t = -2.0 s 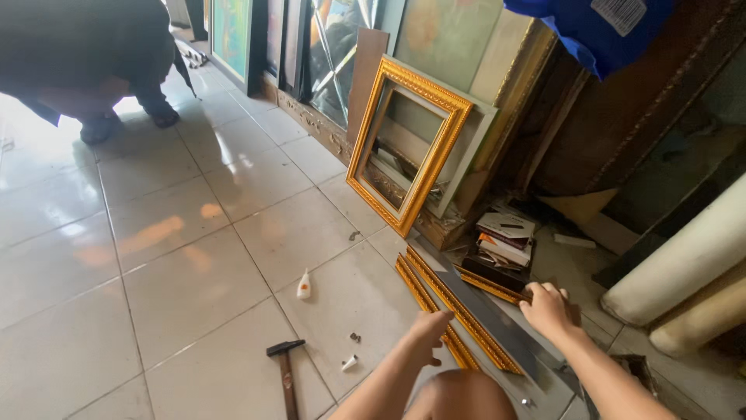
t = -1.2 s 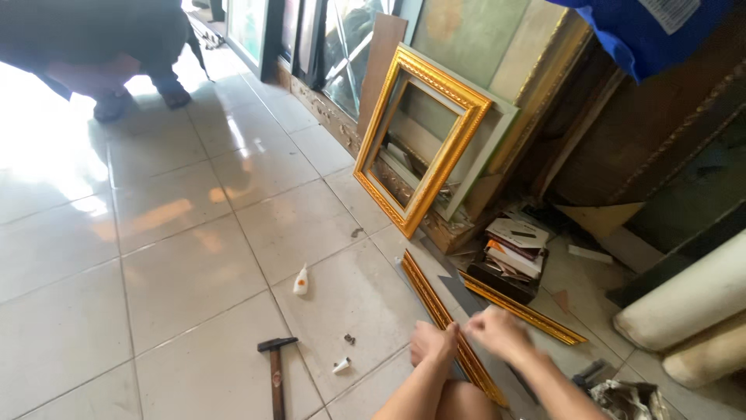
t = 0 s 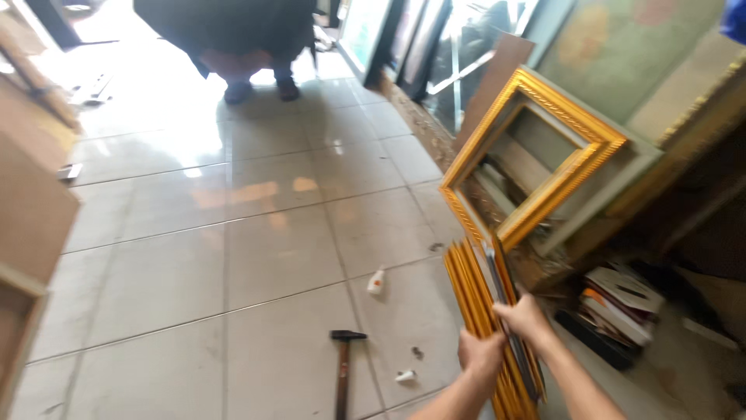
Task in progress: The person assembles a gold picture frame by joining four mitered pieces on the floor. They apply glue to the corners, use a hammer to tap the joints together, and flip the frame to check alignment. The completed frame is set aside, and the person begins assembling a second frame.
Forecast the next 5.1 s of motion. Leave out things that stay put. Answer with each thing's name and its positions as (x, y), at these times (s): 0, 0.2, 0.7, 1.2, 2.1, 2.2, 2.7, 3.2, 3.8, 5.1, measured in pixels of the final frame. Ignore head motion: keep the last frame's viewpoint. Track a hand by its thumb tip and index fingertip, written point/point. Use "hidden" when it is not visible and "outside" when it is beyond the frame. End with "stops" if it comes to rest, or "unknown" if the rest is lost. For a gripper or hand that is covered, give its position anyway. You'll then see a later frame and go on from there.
long mitered gold frame piece with dark back: (472, 315) (396, 273) (91, 405) (94, 415) (206, 296) (211, 300) (212, 308) (210, 313) (196, 297) (219, 337)
short mitered gold frame piece with dark back: (495, 321) (419, 273) (86, 398) (98, 415) outside outside (81, 411) (75, 399) (284, 255) (297, 273)
short mitered gold frame piece with dark back: (516, 315) (431, 264) (102, 394) (123, 410) (118, 400) stops
long mitered gold frame piece with dark back: (484, 321) (407, 276) (80, 400) (91, 417) outside stops
hammer with wooden handle: (343, 371) (343, 371) (343, 371) (331, 383) (273, 419) stops
left hand: (504, 332)/(484, 325) (424, 264)/(411, 263) outside/(99, 410) outside (203, 295)/(197, 294) (219, 299)/(216, 300) (114, 374)/(99, 357) (113, 396)/(118, 385) (305, 315)/(307, 298) (297, 341)/(293, 323)
right hand: (495, 307)/(499, 312) (408, 259)/(414, 245) (109, 395)/(107, 409) (333, 343)/(336, 319) (284, 338)/(281, 342) (285, 330)/(285, 334) (284, 328)/(287, 329) (297, 328)/(300, 331) (310, 286)/(301, 297) (312, 311)/(320, 326)

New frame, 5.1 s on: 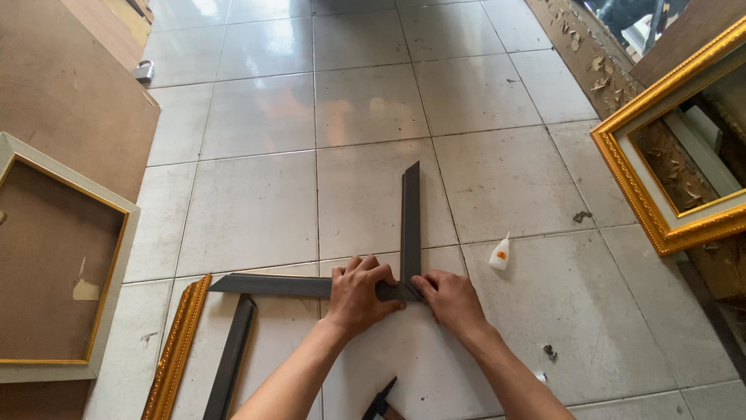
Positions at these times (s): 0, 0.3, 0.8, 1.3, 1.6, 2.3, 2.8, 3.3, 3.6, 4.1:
left hand: (399, 307)/(395, 285) (399, 308)/(394, 286) (401, 307)/(394, 285) (407, 308)/(396, 285) (406, 306)/(398, 284) (406, 302)/(395, 283) (410, 304)/(424, 276) (411, 306)/(424, 281) stops
right hand: (416, 273)/(421, 290) (415, 278)/(424, 299) (419, 276)/(423, 296) (415, 275)/(428, 295) (413, 272)/(426, 293) (414, 274)/(425, 296) (419, 283)/(420, 293) (411, 279)/(426, 301) (475, 277)/(477, 285) (492, 259)/(510, 263)

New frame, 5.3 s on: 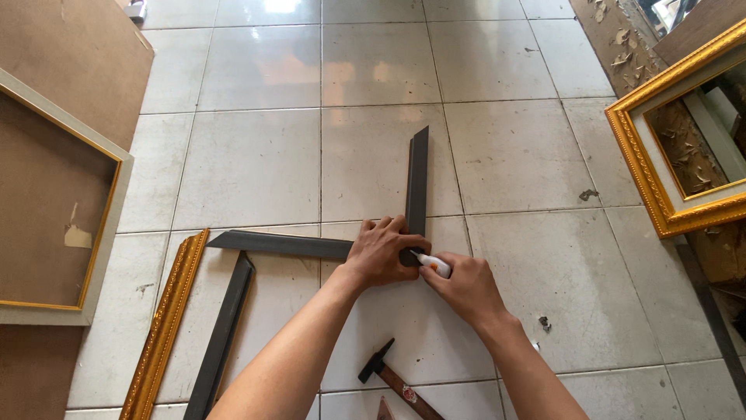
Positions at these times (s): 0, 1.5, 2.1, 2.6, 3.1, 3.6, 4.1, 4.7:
long mitered gold frame piece with dark back: (311, 247) (311, 248) (312, 248) (312, 248) (313, 250) (306, 236) (284, 204) (293, 221)
short mitered gold frame piece with dark back: (416, 195) (416, 195) (417, 197) (417, 197) (416, 196) (413, 188) (449, 206) (451, 292)
small white glue bottle: (435, 265) (442, 270) (494, 236) (511, 233) stops
left hand: (416, 273)/(428, 251) (417, 273)/(426, 253) (416, 272)/(427, 253) (415, 272)/(427, 254) (415, 273)/(427, 251) (359, 253)/(364, 231) (346, 176)/(369, 168) (364, 195)/(385, 186)
right hand: (419, 266)/(431, 266) (430, 269)/(439, 277) (491, 239)/(493, 233) (520, 263)/(536, 250) (460, 260)/(465, 251) (462, 258)/(466, 246) (438, 245)/(470, 183) (429, 258)/(440, 205)

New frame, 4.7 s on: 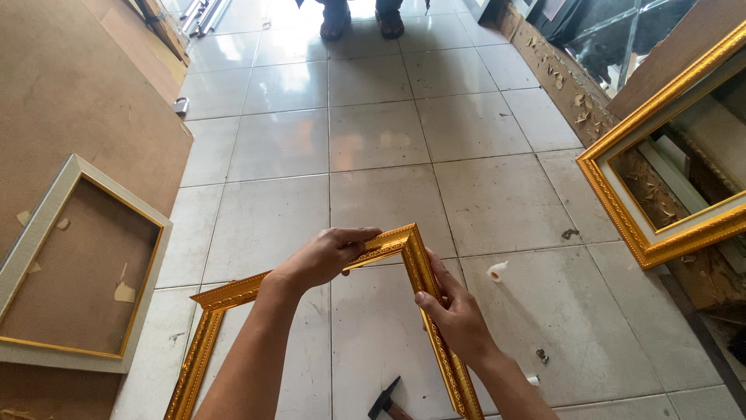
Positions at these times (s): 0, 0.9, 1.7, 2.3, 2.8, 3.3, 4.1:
long mitered gold frame piece with dark back: (305, 268) (328, 283) (299, 226) (318, 228) (330, 272) stops
short mitered gold frame piece with dark back: (443, 324) (432, 351) (426, 275) (422, 208) (424, 248) (419, 245) (418, 248)
left hand: (364, 243)/(382, 236) (382, 273)/(401, 277) (352, 215)/(371, 209) (359, 228)/(367, 217) (374, 298)/(383, 283) (373, 292)/(381, 282) (297, 302)/(286, 276)
right hand: (421, 294)/(429, 249) (443, 267)/(420, 263) (450, 259)/(433, 246) (435, 269)/(433, 262) (432, 301)/(432, 276) (404, 314)/(405, 287) (430, 319)/(441, 337)

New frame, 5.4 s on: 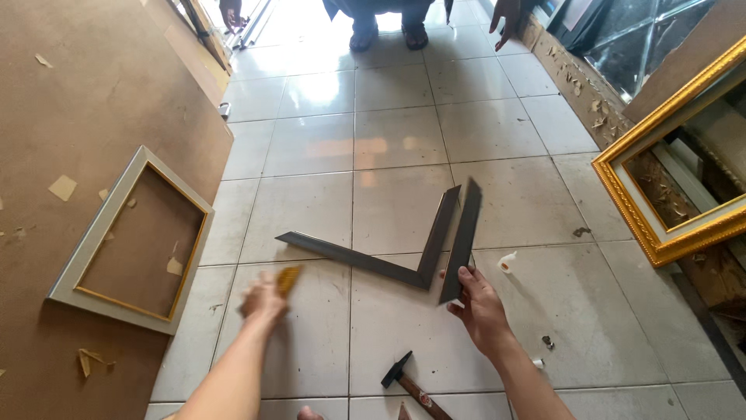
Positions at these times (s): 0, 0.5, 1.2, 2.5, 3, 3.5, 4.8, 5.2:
short mitered gold frame piece with dark back: (462, 241) (457, 258) (435, 242) (448, 237) (436, 241) stops
long mitered gold frame piece with dark back: (270, 306) (305, 237) (350, 299) (355, 286) stops
left hand: (282, 302)/(268, 281) (235, 179)/(246, 176) (333, 244)/(321, 247) (424, 317)/(430, 297) (423, 308)/(423, 290) stops
right hand: (461, 269)/(459, 269) (464, 282)/(453, 284) (432, 277)/(436, 271) (450, 281)/(457, 279) (441, 284)/(446, 293) (438, 284)/(445, 305) stops

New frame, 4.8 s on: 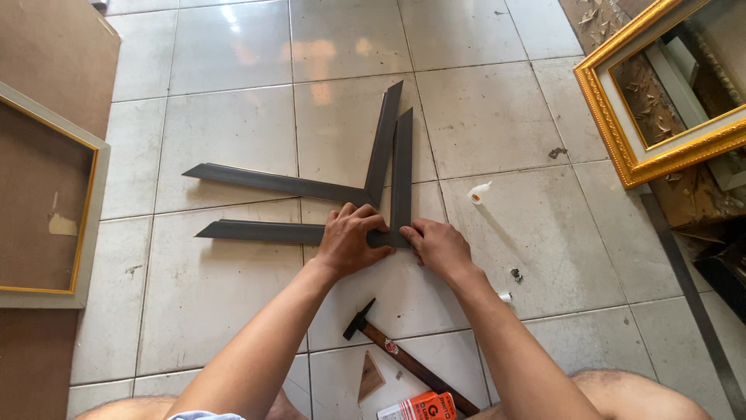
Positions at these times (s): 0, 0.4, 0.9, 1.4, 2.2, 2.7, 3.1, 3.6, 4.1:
left hand: (388, 252)/(385, 234) (392, 253)/(390, 234) (394, 253)/(388, 234) (396, 250)/(389, 232) (397, 254)/(414, 218) (400, 255)/(414, 226) stops
right hand: (404, 225)/(414, 248) (405, 226)/(412, 249) (405, 224)/(419, 245) (404, 221)/(418, 243) (408, 228)/(413, 238) (406, 228)/(415, 251) (413, 240)/(407, 247) stops

